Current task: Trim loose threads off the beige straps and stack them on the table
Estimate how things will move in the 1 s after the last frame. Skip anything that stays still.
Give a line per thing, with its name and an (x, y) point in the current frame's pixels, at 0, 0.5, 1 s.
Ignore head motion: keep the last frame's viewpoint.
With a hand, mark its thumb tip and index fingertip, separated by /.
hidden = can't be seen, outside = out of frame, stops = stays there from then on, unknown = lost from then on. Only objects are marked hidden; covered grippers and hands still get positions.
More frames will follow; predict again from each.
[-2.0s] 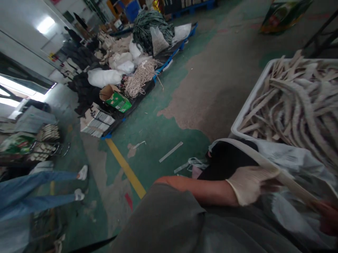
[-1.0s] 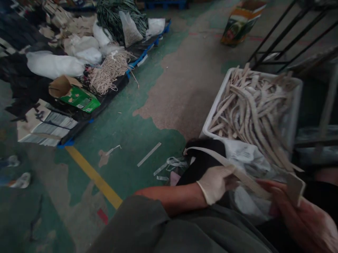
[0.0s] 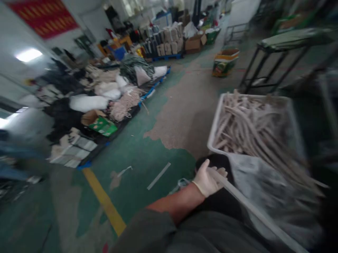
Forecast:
beige strap: (254, 209) (257, 208) (262, 206)

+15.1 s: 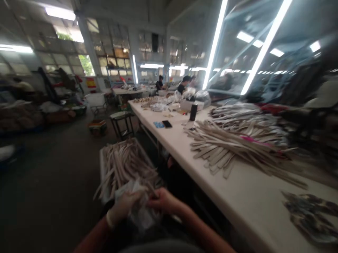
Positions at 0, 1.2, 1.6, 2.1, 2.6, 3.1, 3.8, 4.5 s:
beige strap: (148, 190) (138, 170) (137, 187) (143, 189) (146, 187) (144, 189) (135, 175) (135, 176)
right hand: (145, 202)/(154, 208) (158, 160)/(158, 163) (135, 181)/(137, 188) (140, 172)/(142, 175) (141, 193)/(143, 207) (138, 201)/(141, 212) (148, 186)/(146, 174) (147, 185)/(144, 173)

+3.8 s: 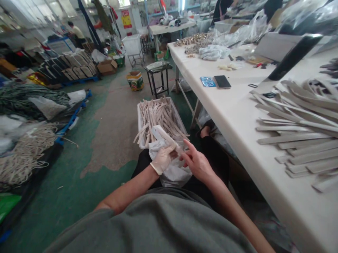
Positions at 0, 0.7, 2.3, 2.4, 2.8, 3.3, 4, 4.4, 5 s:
beige strap: (170, 141) (171, 142) (171, 154) (176, 155) (174, 162) (175, 162) (140, 164) (156, 168) (163, 173)
left hand: (175, 144)/(174, 145) (176, 146)/(176, 147) (185, 159)/(181, 152) (183, 156)/(180, 152) (170, 156)/(174, 157) (177, 164)/(180, 166) (138, 160)/(142, 160) (154, 168)/(158, 169) (156, 168)/(159, 169)
right hand: (184, 157)/(183, 143) (183, 155)/(182, 142) (176, 166)/(173, 158) (177, 166)/(173, 156) (181, 170)/(183, 180) (182, 175)/(185, 186) (176, 175)/(185, 186) (167, 172)/(174, 180) (174, 181)/(179, 189)

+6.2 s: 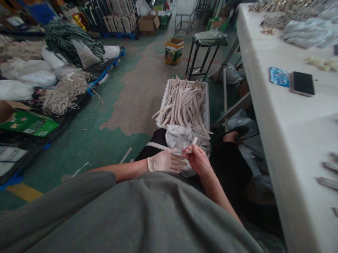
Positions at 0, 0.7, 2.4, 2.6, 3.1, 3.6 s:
beige strap: (172, 150) (180, 159) hidden hidden hidden hidden
beige strap: hidden hidden hidden hidden (200, 131) (191, 152)
left hand: (175, 149)/(182, 156) (194, 141)/(197, 145) (197, 114)/(193, 114) (195, 124)/(191, 123) (198, 134)/(197, 134) (187, 142)/(189, 138)
right hand: (194, 145)/(190, 150) (219, 145)/(206, 147) (202, 147)/(201, 144) (204, 147)/(202, 145) (197, 137)/(185, 145) (202, 136)/(195, 139)

